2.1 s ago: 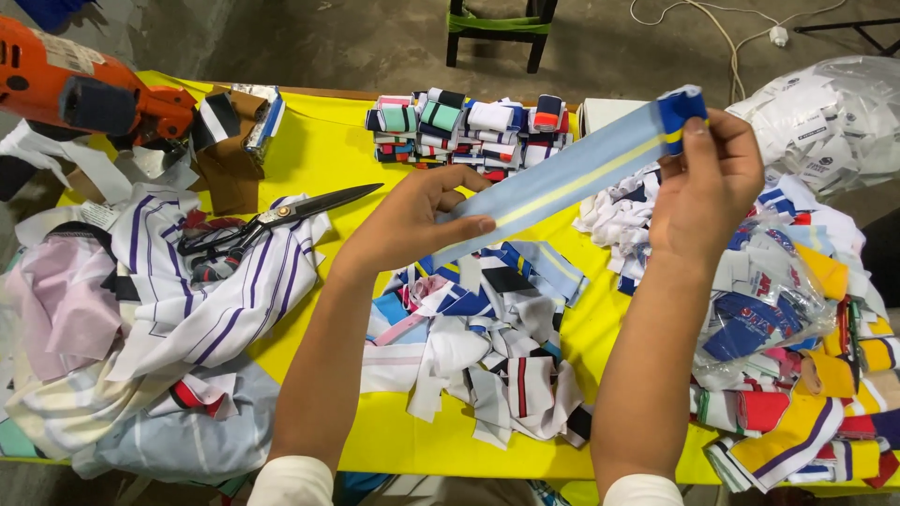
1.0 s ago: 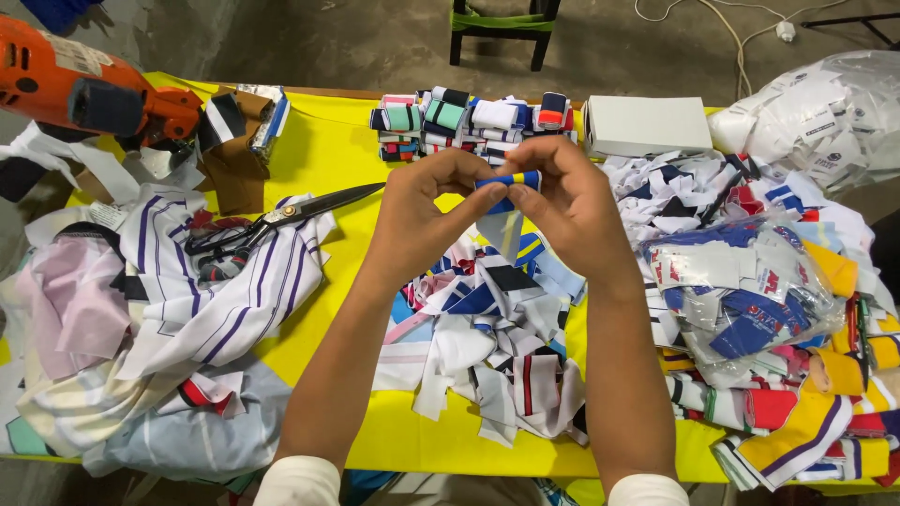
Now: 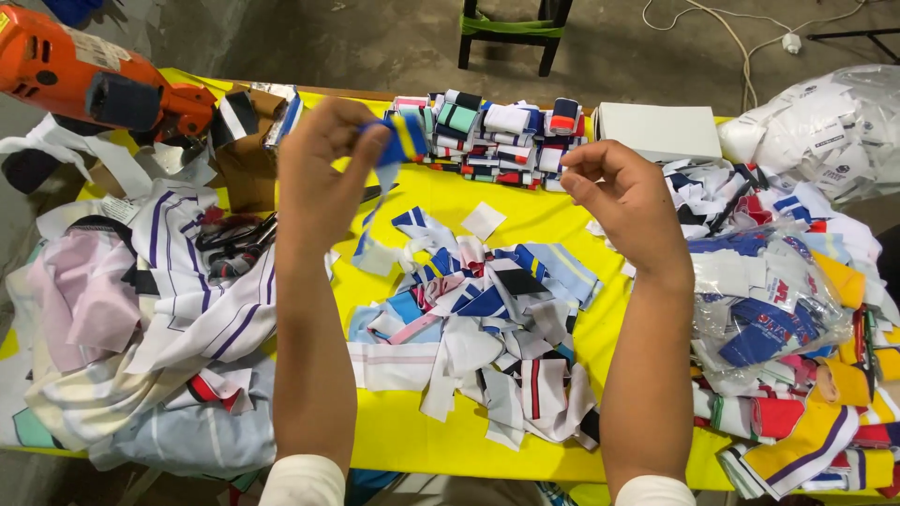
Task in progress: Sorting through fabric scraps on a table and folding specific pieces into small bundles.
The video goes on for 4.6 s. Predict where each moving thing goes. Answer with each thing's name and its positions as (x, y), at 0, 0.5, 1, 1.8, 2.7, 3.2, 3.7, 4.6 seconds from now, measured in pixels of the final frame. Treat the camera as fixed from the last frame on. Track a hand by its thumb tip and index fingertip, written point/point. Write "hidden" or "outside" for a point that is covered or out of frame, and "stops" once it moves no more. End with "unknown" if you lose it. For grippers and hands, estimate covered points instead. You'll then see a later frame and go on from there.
blue fabric strip with yellow stripe: (394, 145) (504, 212) (524, 187) (528, 217) (516, 179) (518, 171) (523, 178) (521, 211)
left hand: (382, 133)/(378, 124) (494, 213)/(507, 187) (505, 204)/(514, 175) (497, 200)/(520, 195) (515, 183)/(520, 158) (503, 174)/(504, 149) (517, 194)/(520, 160) (493, 190)/(526, 177)
right hand: (564, 181)/(560, 163) (515, 217)/(501, 197) (534, 199)/(529, 176) (573, 204)/(552, 198) (552, 184)/(546, 125) (526, 188)/(520, 168) (532, 195)/(528, 175) (548, 205)/(542, 182)

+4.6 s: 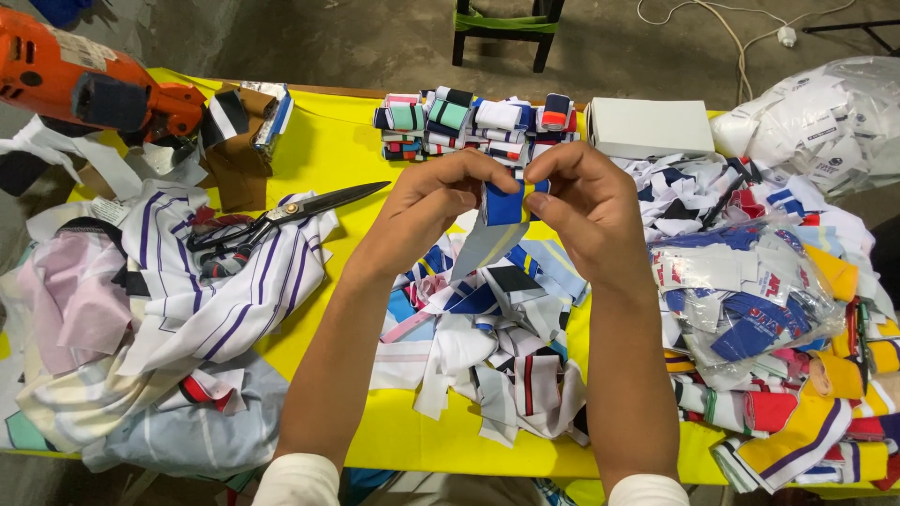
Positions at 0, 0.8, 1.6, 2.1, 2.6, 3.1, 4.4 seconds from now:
blue fabric strip with yellow stripe: (506, 207) (514, 179) (511, 201) (520, 184) (520, 180) (530, 190) (515, 175)
left hand: (478, 186)/(511, 172) (505, 196)/(513, 161) (494, 201)/(519, 178) (509, 201)/(520, 165) (513, 194)/(526, 157) (514, 206)/(529, 172) (511, 187)/(511, 160)
right hand: (534, 200)/(527, 178) (525, 191)/(525, 169) (522, 200)/(512, 194) (535, 191)/(534, 172) (535, 187)/(533, 164) (542, 190)/(542, 167) (522, 187)/(522, 170)

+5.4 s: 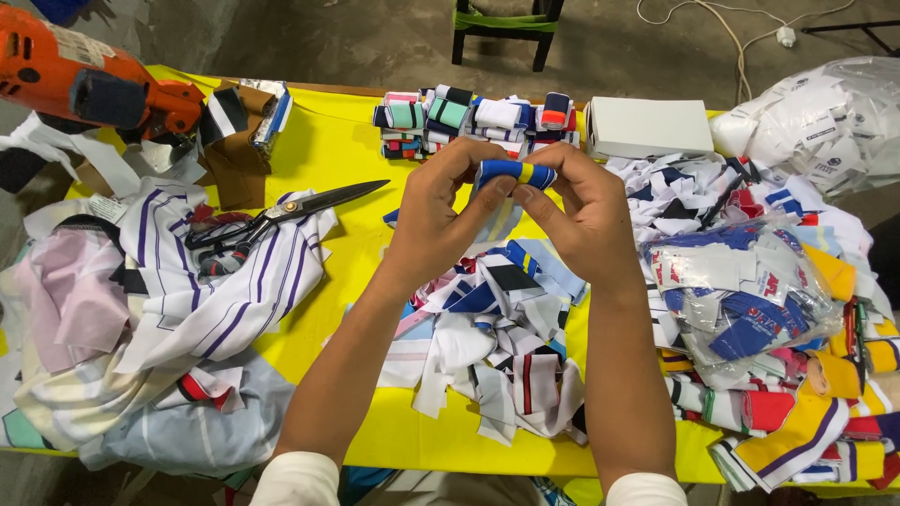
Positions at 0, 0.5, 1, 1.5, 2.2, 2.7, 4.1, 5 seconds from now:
blue fabric strip with yellow stripe: (515, 176) (511, 171) (395, 111) (426, 133) (521, 173) (515, 188) (507, 178) (511, 197)
left hand: (508, 186)/(509, 159) (504, 180)/(501, 147) (376, 110)/(370, 102) (416, 132)/(409, 114) (510, 195)/(511, 154) (496, 189)/(512, 164) (504, 182)/(507, 152) (486, 197)/(521, 172)
right hand: (516, 190)/(518, 170) (522, 185)/(525, 161) (465, 208)/(461, 207) (512, 183)/(515, 144) (523, 187)/(530, 161) (527, 191)/(529, 169) (512, 196)/(516, 172) (555, 187)/(538, 174)

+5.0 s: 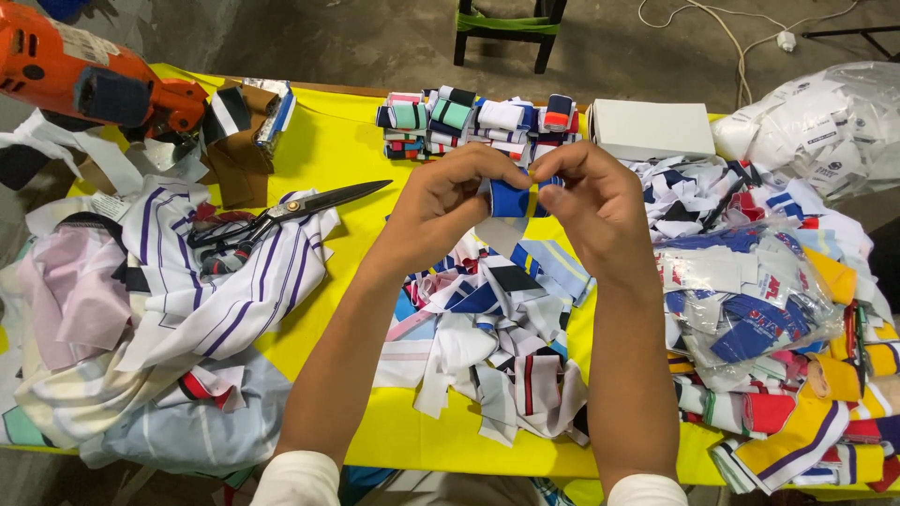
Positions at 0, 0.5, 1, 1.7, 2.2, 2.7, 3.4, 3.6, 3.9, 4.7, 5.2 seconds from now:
blue fabric strip with yellow stripe: (515, 198) (518, 167) (520, 177) (517, 174) (507, 172) (506, 165) (501, 165) (507, 163) (519, 160) (519, 178) (515, 168)
left hand: (490, 198)/(524, 173) (508, 182)/(507, 144) (517, 188)/(523, 159) (514, 192)/(517, 154) (510, 194)/(515, 159) (507, 182)/(504, 150) (491, 167)/(487, 147) (504, 173)/(492, 148) (505, 180)/(505, 149) (493, 179)/(514, 148) (508, 179)/(510, 154)
right hand: (558, 188)/(542, 175) (533, 178)/(541, 150) (531, 172)/(521, 136) (530, 177)/(519, 144) (529, 175)/(515, 155) (525, 174)/(523, 159) (510, 178)/(500, 160) (516, 178)/(507, 156) (528, 174)/(523, 148) (537, 185)/(532, 162) (519, 171)/(517, 164)

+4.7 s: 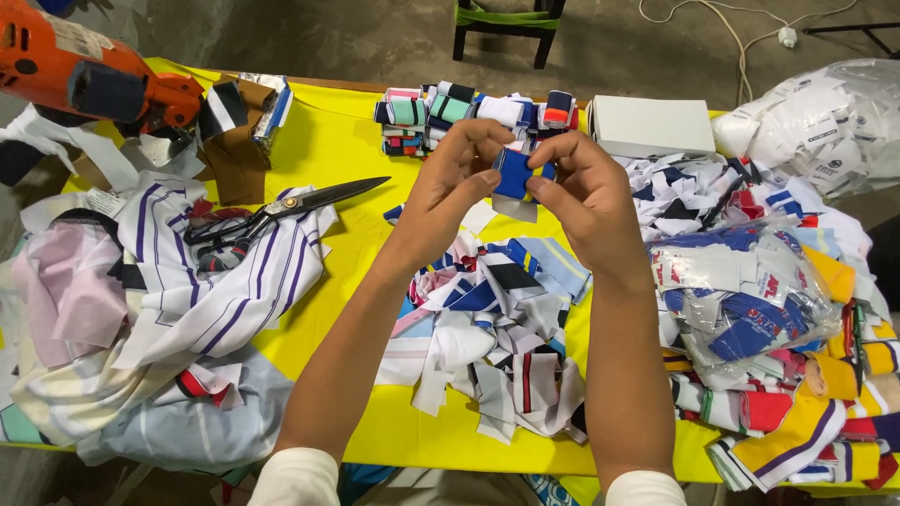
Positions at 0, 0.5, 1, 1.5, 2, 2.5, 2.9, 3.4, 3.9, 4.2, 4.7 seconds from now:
blue fabric strip with yellow stripe: (519, 176) (514, 166) (504, 167) (506, 166) (505, 166) (582, 143) (498, 104) (392, 68) (401, 89) stops
left hand: (492, 177)/(514, 146) (507, 176)/(509, 151) (502, 167)/(503, 150) (503, 168)/(504, 155) (503, 165)/(500, 153) (495, 196)/(492, 206) (499, 206)/(495, 210) (480, 203)/(480, 214) (488, 204)/(485, 211) (500, 206)/(495, 208) (469, 253)/(485, 238)
right hand: (536, 183)/(532, 160) (519, 168)/(517, 162) (506, 174)/(504, 165) (516, 164)/(510, 164) (514, 167)/(512, 160) (594, 136)/(592, 136) (502, 100)/(505, 94) (393, 58)/(403, 62) (417, 56)/(419, 50) (435, 85)/(445, 85) (507, 273)/(500, 254)

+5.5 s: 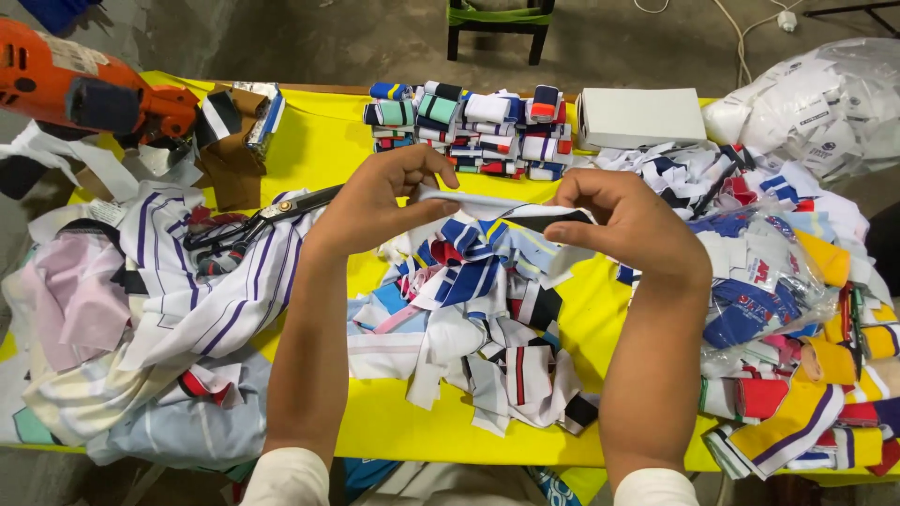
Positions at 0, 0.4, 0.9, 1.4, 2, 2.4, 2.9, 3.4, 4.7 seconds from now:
white and black fabric strip: (513, 215) (504, 195) (486, 208) (468, 221) (468, 221) (468, 221) (468, 221) (468, 221) hidden
blue fabric strip with white stripe: (464, 282) (464, 282) (461, 260) (613, 159) (684, 169) (654, 179) (476, 195) (459, 185) (437, 192)
left hand: (448, 207)/(458, 178) (437, 193)/(446, 159) (453, 212)/(460, 170) (470, 189)/(471, 185) (496, 241)/(508, 244) (410, 196)/(410, 205) (442, 191)/(480, 208) (390, 111)/(423, 82) (385, 126)/(415, 59)
right hand: (549, 226)/(556, 222) (555, 203)/(555, 175) (451, 260)/(445, 255) (641, 121)/(623, 123) (866, 123)/(863, 92) outside/(866, 159) (554, 159)/(543, 166) (511, 255)/(518, 256) (571, 164)/(566, 154)

